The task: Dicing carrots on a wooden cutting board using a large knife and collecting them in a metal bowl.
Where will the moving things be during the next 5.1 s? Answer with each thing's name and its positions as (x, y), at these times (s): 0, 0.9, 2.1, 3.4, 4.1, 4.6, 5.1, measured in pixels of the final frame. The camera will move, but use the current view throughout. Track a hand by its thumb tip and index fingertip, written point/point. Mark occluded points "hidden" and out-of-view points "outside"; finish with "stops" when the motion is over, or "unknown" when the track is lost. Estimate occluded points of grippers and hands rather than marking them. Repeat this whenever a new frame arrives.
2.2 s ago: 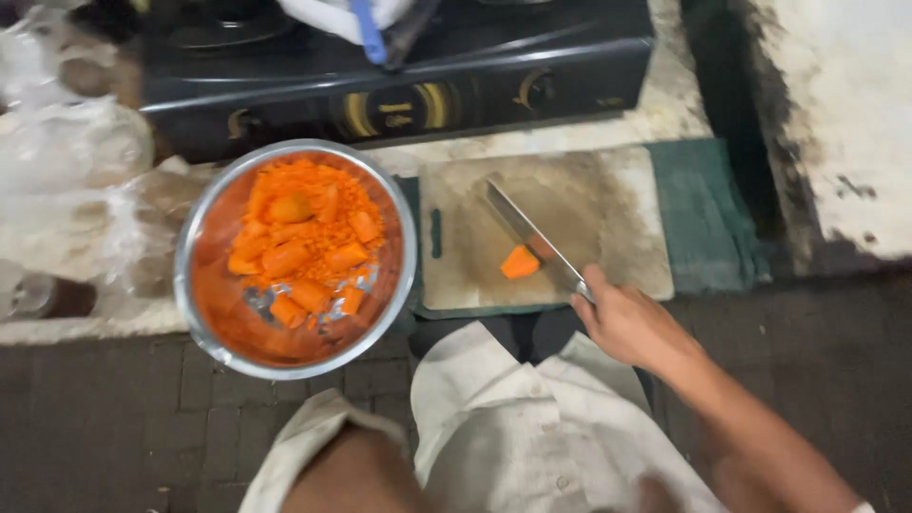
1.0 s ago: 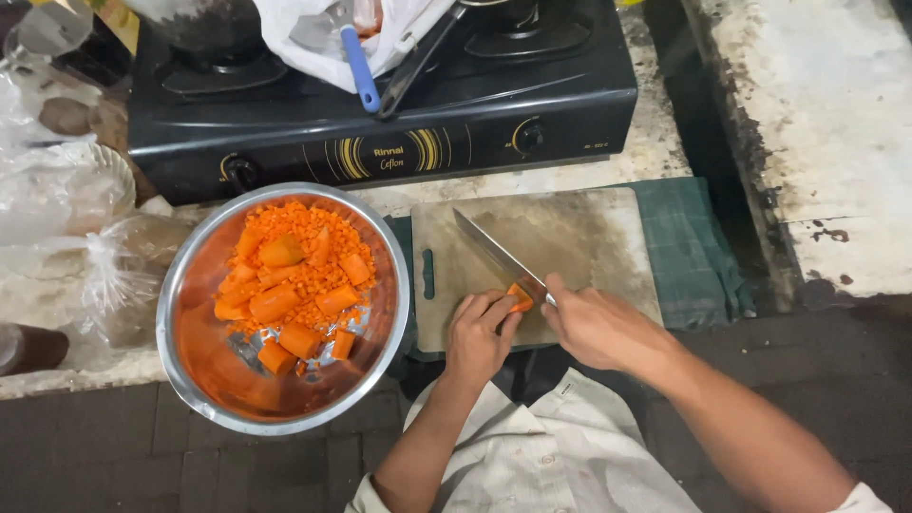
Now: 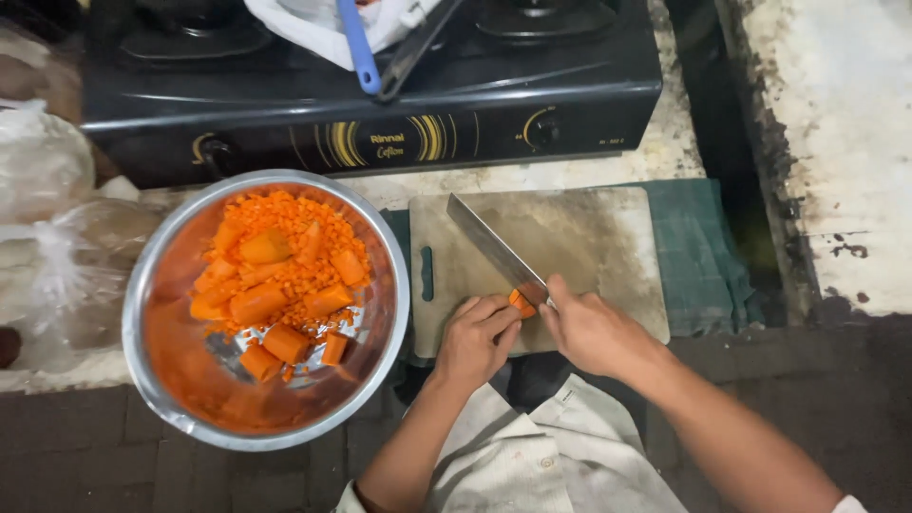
large steel cleaver knife: (506, 256) (507, 263) (497, 263) (496, 268) stops
sliced carrot piece: (522, 302) (521, 299) (520, 312) (516, 320) (515, 305) (509, 319) (514, 305)
right hand: (550, 307)/(556, 308) (550, 325)/(559, 325) (541, 315)/(544, 314) (536, 319)/(542, 321) (535, 339)/(544, 338) (536, 327)/(545, 328) (531, 336)/(540, 336)

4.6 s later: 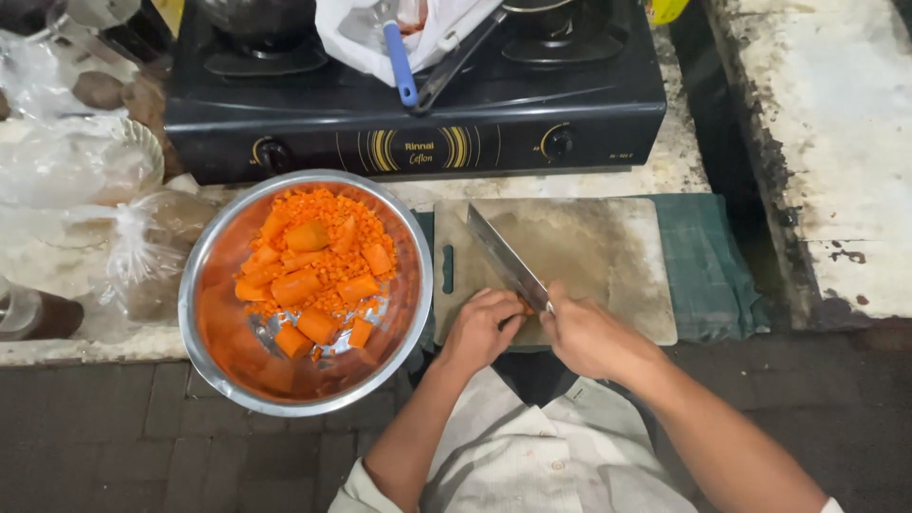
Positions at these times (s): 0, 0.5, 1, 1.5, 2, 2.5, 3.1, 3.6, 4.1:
large steel cleaver knife: (513, 264) (509, 265) (512, 261) (516, 273) (522, 262) (560, 281) (520, 292) (540, 269) (524, 264)
sliced carrot piece: (524, 306) (529, 297) (525, 308) (535, 297) (530, 303) (540, 295) (535, 293) (538, 297) (547, 284)
left hand: (524, 314)/(527, 310) (524, 312)/(526, 311) (519, 319)/(522, 311) (522, 311)/(525, 311) (526, 308)/(528, 305) (512, 289)/(507, 276) (493, 324)/(497, 314) (521, 308)/(529, 304) (520, 301)/(526, 303)
right hand: (549, 314)/(558, 317) (545, 324)/(553, 326) (550, 313)/(557, 318) (548, 330)/(559, 331) (557, 315)/(563, 314) (615, 339)/(612, 313) (568, 342)/(556, 317) (583, 319)/(569, 297) (560, 320)/(567, 325)

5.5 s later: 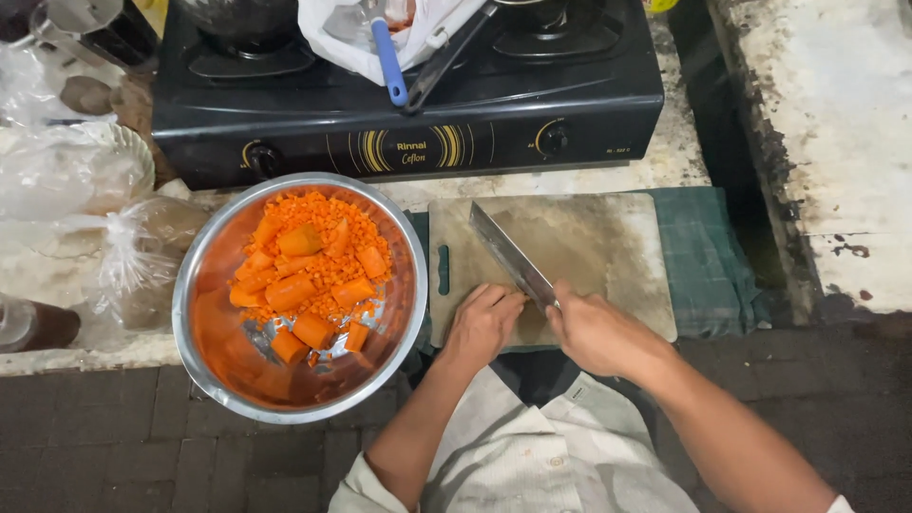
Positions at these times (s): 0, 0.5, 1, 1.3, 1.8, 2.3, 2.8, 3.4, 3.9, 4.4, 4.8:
large steel cleaver knife: (517, 261) (508, 252) (511, 259) (503, 253) (509, 264) (499, 249) (510, 267) (510, 261) (506, 256) (535, 247) (545, 221)
left hand: (523, 302)/(526, 303) (522, 302)/(525, 300) (512, 305)/(513, 306) (513, 304)/(514, 305) (508, 304)/(512, 305) (508, 302)/(513, 305) (511, 303)/(514, 302) (510, 305)/(513, 305) (510, 303)/(511, 304) (523, 293)/(516, 261) (543, 312)/(543, 289)
right hand: (556, 310)/(564, 319) (539, 304)/(549, 310) (546, 313)/(555, 318) (534, 307)/(546, 308) (541, 316)/(551, 322) (534, 298)/(543, 302) (539, 322)/(549, 324) (545, 309)/(551, 315) (540, 298)/(546, 307) (567, 304)/(565, 317) (559, 284)/(558, 297)

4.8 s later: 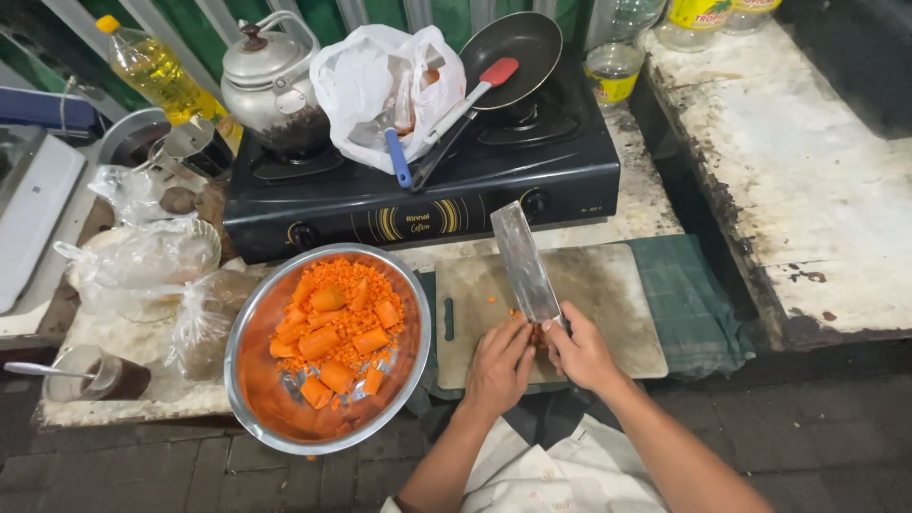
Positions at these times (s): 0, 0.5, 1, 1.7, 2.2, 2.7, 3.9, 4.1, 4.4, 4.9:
large steel cleaver knife: (529, 268) (516, 306) (524, 336) (638, 344) (619, 329) (561, 342) (478, 356) (565, 289) (600, 266) (590, 270)
sliced carrot piece: (520, 319) (530, 324) (533, 326) (537, 329) (543, 330) hidden hidden hidden hidden hidden
left hand: (532, 346)/(531, 326) (507, 344)/(502, 322) (587, 392)/(591, 334) (546, 345)/(525, 296) (567, 340)/(528, 290) (571, 316)/(532, 282) (294, 292)/(346, 294) (364, 313)/(361, 327) (377, 348)/(366, 335) (376, 336)/(352, 327)
right hand: (547, 322)/(547, 333) (563, 361)/(563, 337) (583, 387)/(592, 380) (714, 418)/(721, 387) (666, 380)/(650, 366) (584, 395)/(569, 384) (534, 414)/(523, 399) (606, 359)/(601, 338) (620, 330)/(624, 311) (608, 336)/(612, 317)

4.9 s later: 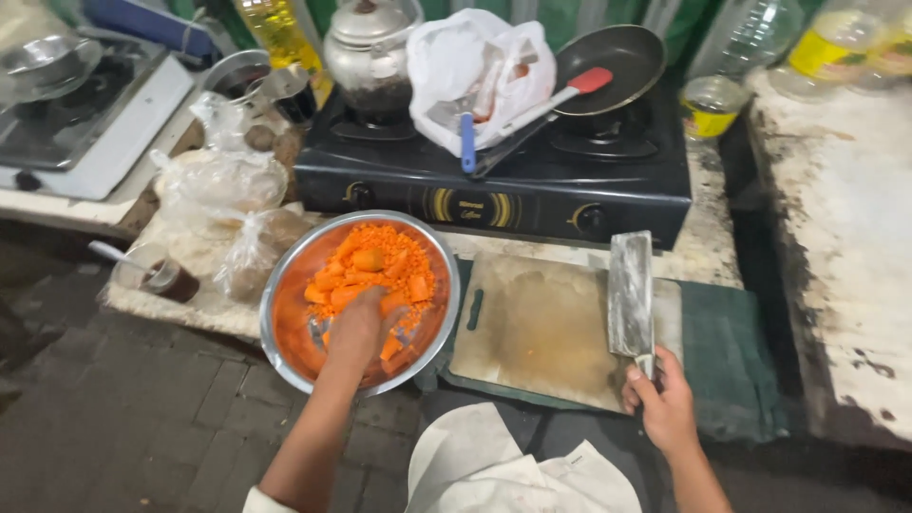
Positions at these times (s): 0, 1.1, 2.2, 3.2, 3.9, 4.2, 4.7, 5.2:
large steel cleaver knife: (631, 299) (593, 325) (562, 331) (530, 292) (572, 335) (579, 344) (557, 330) (544, 312)
thick carrot chunk: (392, 302) (557, 332) (555, 332) (560, 320) (565, 328) (564, 327) (561, 314) (561, 314)
left hand: (405, 306)/(384, 292) (542, 339)/(558, 333) (534, 341)/(557, 333) (539, 344)/(558, 336) (532, 342)/(560, 340) (531, 338)/(560, 337) (547, 337)/(562, 332) (547, 334)/(559, 336)
right hand: (632, 371)/(642, 353) (627, 395)/(628, 368) (601, 389)/(623, 391) (563, 347)/(573, 341) (609, 400)/(626, 402) (618, 408)/(638, 410) (602, 383)/(610, 385) (575, 361)/(588, 367)

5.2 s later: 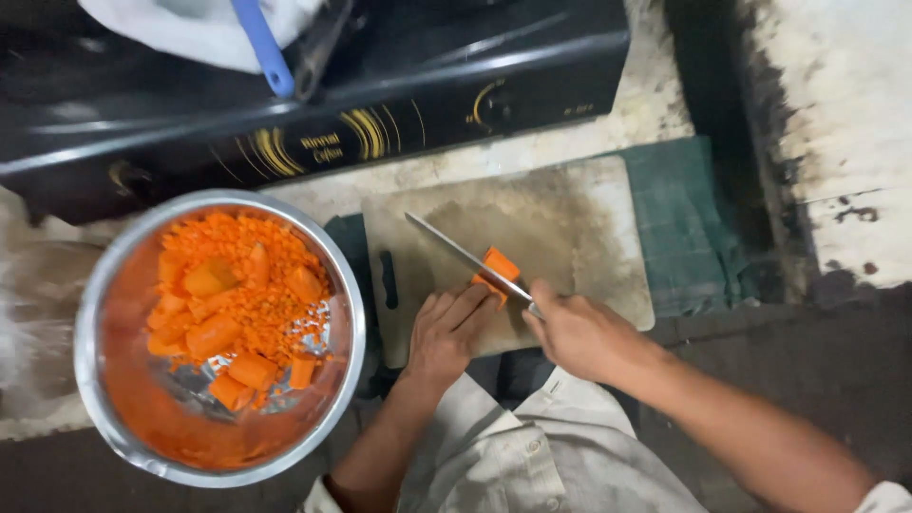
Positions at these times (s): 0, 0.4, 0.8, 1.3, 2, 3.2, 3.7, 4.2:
large steel cleaver knife: (473, 262) (497, 271) (513, 311) (497, 295) (472, 262) (488, 296) (479, 272) (507, 307)
right hand: (527, 317)/(543, 313) (555, 332)/(566, 325) (581, 375)/(587, 363) (564, 366)/(577, 356) (533, 311)/(542, 306) (553, 365)/(562, 351) (535, 329)/(546, 320) (571, 368)/(580, 366)

